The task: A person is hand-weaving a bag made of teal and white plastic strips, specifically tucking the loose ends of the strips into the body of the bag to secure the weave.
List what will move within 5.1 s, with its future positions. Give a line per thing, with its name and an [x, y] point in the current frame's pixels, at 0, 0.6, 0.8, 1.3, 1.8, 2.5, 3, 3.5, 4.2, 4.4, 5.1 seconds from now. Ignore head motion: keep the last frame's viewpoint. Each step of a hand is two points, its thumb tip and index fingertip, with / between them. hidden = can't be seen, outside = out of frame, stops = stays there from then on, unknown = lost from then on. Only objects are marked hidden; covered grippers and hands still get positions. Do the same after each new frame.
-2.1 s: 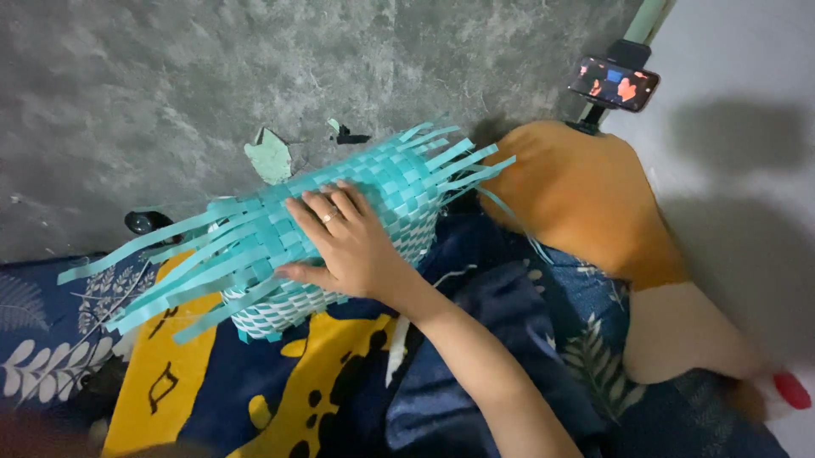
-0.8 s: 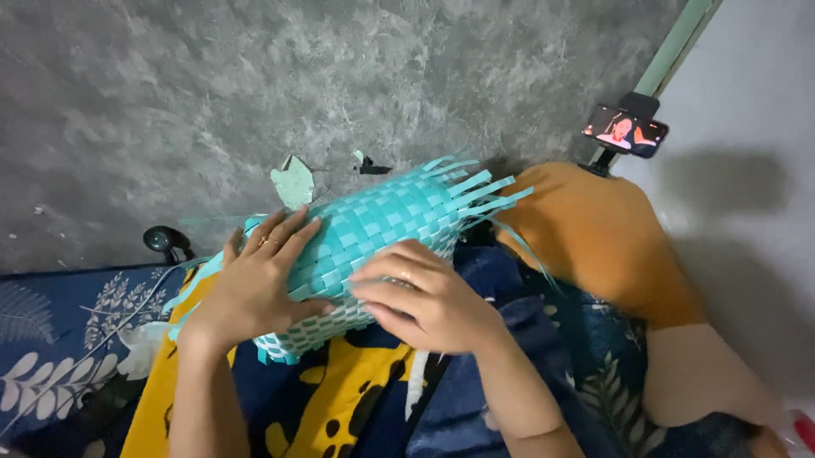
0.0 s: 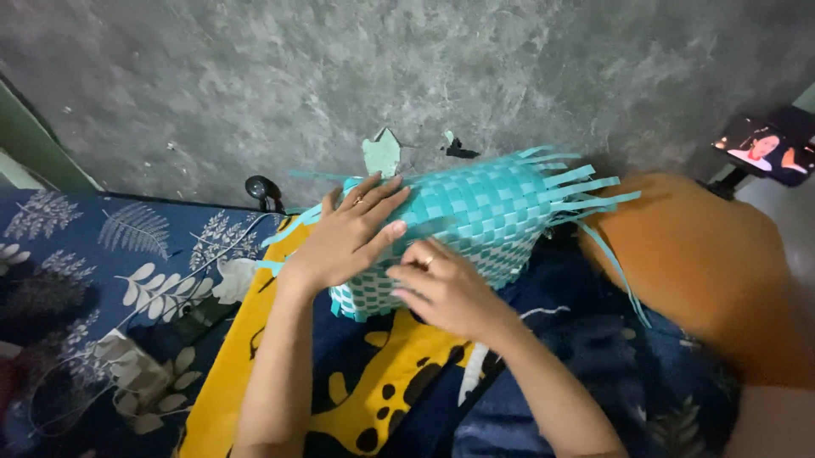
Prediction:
teal and white woven bag: [436, 233] [441, 232] [443, 235] [443, 232] [412, 226] [420, 224] [420, 224] [417, 225] [429, 227] [427, 224] [417, 226]
left hand: [408, 231]/[410, 195] [397, 257]/[405, 205] [399, 250]/[406, 199] [395, 250]/[401, 192] [394, 237]/[392, 186] [400, 235]/[394, 191] [401, 235]/[397, 190] [403, 237]/[398, 191] [405, 239]/[402, 187] [406, 234]/[401, 184] [355, 265]/[395, 213]
right hand: [399, 283]/[396, 276] [395, 276]/[400, 280] [395, 272]/[395, 279] [404, 311]/[395, 300] [421, 265]/[439, 277] [422, 246]/[437, 266] [408, 250]/[418, 264] [402, 260]/[412, 262] [373, 288]/[378, 305] [348, 310]/[356, 321] [369, 281]/[360, 270]

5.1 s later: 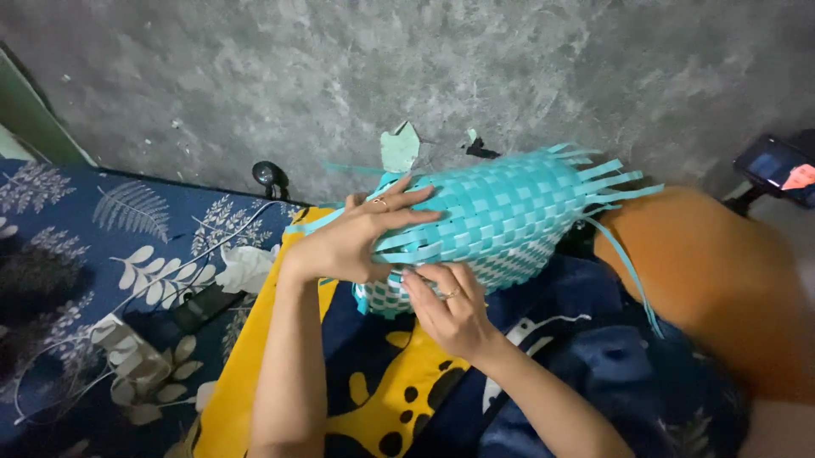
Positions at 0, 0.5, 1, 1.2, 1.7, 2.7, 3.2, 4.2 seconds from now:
teal and white woven bag: [463, 230] [464, 231] [465, 231] [465, 230] [462, 229] [478, 227] [477, 232] [504, 238]
left hand: [395, 267]/[444, 216] [393, 254]/[443, 221] [398, 255]/[446, 220] [402, 254]/[448, 220] [402, 252]/[445, 214] [400, 259]/[448, 223] [397, 267]/[449, 222] [404, 258]/[459, 218]
right hand: [407, 284]/[400, 272] [415, 291]/[428, 292] [437, 276]/[448, 290] [438, 274]/[445, 291] [435, 278]/[448, 284] [423, 270]/[453, 273] [676, 246]/[682, 275] [735, 271]/[767, 306]

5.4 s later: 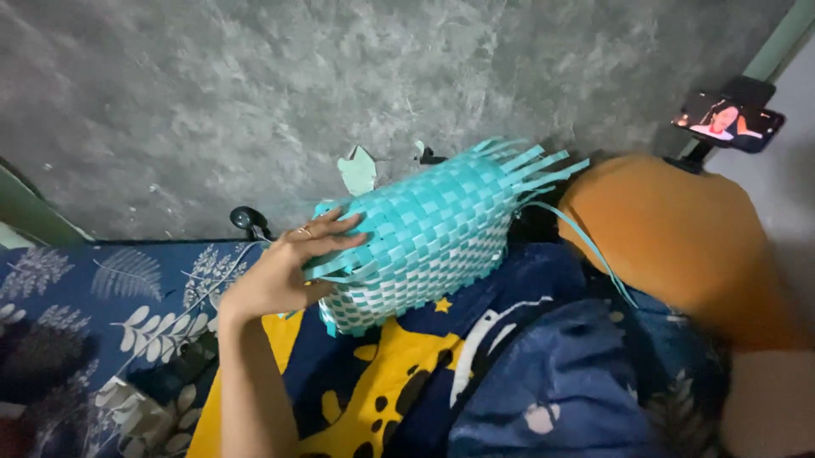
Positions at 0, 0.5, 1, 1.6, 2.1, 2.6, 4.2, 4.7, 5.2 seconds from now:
teal and white woven bag: [410, 242] [410, 242] [410, 240] [428, 242] [410, 264] [411, 265] [402, 240] [399, 243] [398, 237]
loose teal plastic strip: hidden hidden hidden hidden hidden hidden hidden [677, 210] [638, 248]
left hand: [334, 287]/[367, 236] [335, 292]/[373, 237] [401, 289]/[357, 233] [396, 289]/[373, 186] [349, 301]/[373, 198] [373, 288]/[381, 190] [414, 200]/[386, 189] [413, 200]/[388, 188] [409, 191]/[389, 176]
right hand: [607, 223]/[603, 260] [604, 220]/[602, 257] [604, 223]/[603, 256] [660, 202]/[683, 230] [658, 214]/[687, 249] [638, 217]/[665, 254] [524, 189]/[519, 185] [724, 210]/[714, 212] [673, 218]/[640, 208]

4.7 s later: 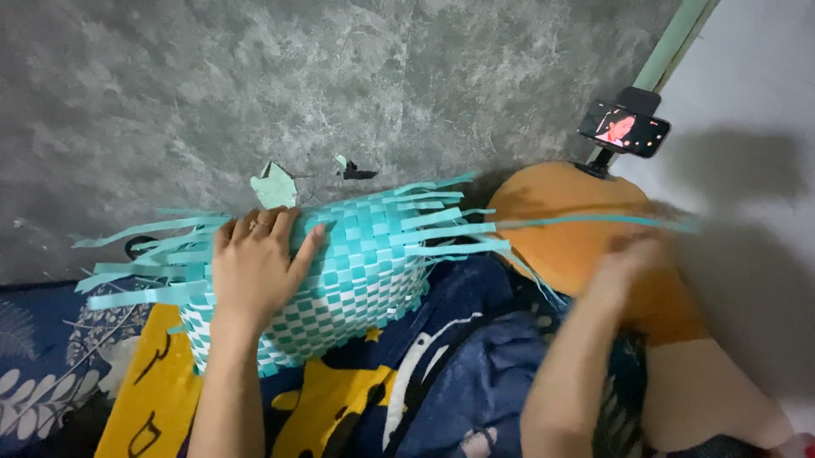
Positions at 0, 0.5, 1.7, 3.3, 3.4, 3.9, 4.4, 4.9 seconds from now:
loose teal plastic strip: [592, 219] [555, 266] [514, 237] [499, 270] [495, 263] [636, 203] [624, 210] [587, 230]
left hand: [319, 231]/[294, 217] [314, 221]/[293, 204] [307, 217]/[291, 201] stops
right hand: [633, 217]/[624, 219] [584, 234]/[555, 224] [440, 242]/[457, 253] [405, 249]/[427, 269] [413, 242]/[440, 259] [629, 191]/[618, 197] [613, 200]/[628, 182] [527, 181]/[537, 172]

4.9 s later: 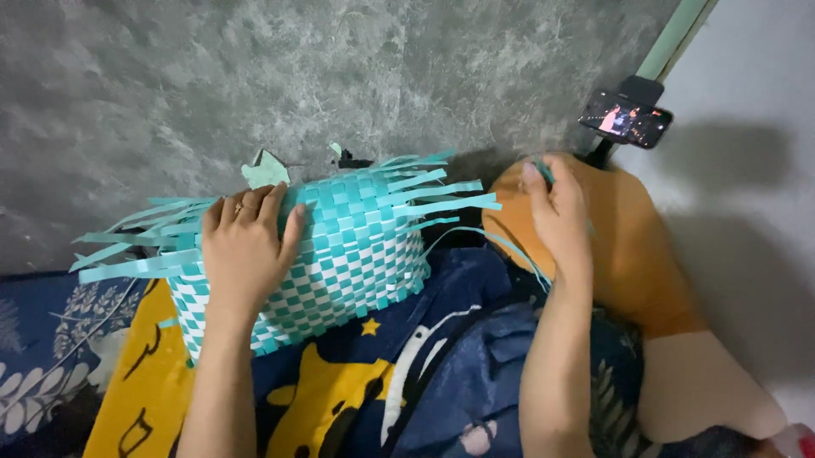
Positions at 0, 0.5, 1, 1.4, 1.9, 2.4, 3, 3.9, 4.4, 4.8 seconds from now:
loose teal plastic strip: [586, 223] [547, 262] [594, 223] [543, 235] [539, 251] [519, 283] [533, 248] [494, 203] [482, 212] [487, 204]
left hand: [300, 207]/[282, 190] [301, 207]/[283, 191] [300, 208]/[281, 191] [300, 209]/[281, 191] [298, 208]/[280, 192] [304, 211]/[280, 195] [311, 210]/[283, 194] [312, 209]/[280, 191] [362, 277]/[361, 202] [358, 284]/[369, 205]
right hand: [526, 172]/[536, 162] [526, 172]/[526, 174] [511, 221]/[503, 224] [434, 228]/[433, 243] [423, 233]/[432, 251] [405, 230]/[416, 252] [428, 234]/[415, 237] [402, 237]/[401, 255] [382, 256]/[381, 259] [408, 244]/[407, 245]

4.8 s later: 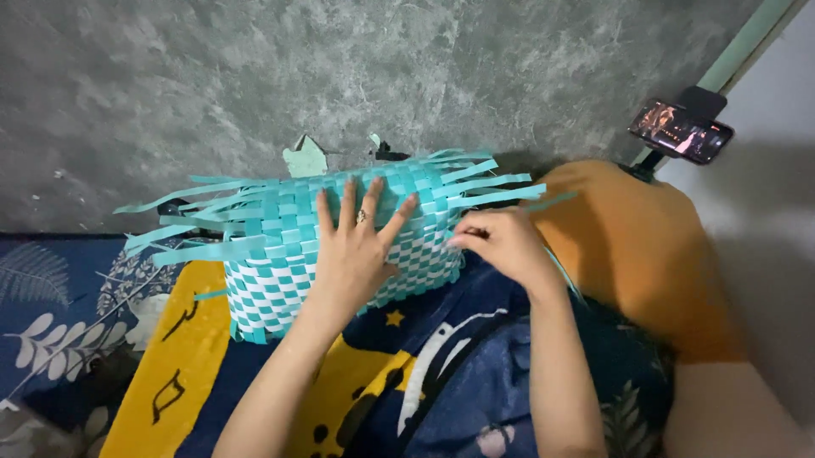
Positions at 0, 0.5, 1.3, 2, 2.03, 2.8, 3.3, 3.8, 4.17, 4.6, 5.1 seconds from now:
loose teal plastic strip: [532, 207] [528, 203] [503, 197] [505, 195] [504, 195] [510, 202] [502, 205] [408, 261] [406, 257] [433, 249] [437, 250]
left hand: [392, 275]/[413, 198] [392, 273]/[410, 197] [402, 268]/[397, 211] [401, 266]/[396, 211] [401, 267]/[395, 211] [411, 273]/[401, 207] [406, 278]/[397, 206] [383, 222]/[394, 203] [399, 272]/[390, 203] [408, 272]/[391, 205] [410, 272]/[396, 206]
right hand: [448, 240]/[446, 241] [455, 248]/[437, 252] [454, 240]/[465, 250] [430, 238]/[444, 246] [429, 236]/[441, 245] [454, 243]/[463, 247] [426, 250]/[428, 255] [366, 319]/[374, 335] [421, 263]/[429, 273] [450, 248]/[479, 269] [450, 250]/[472, 273]

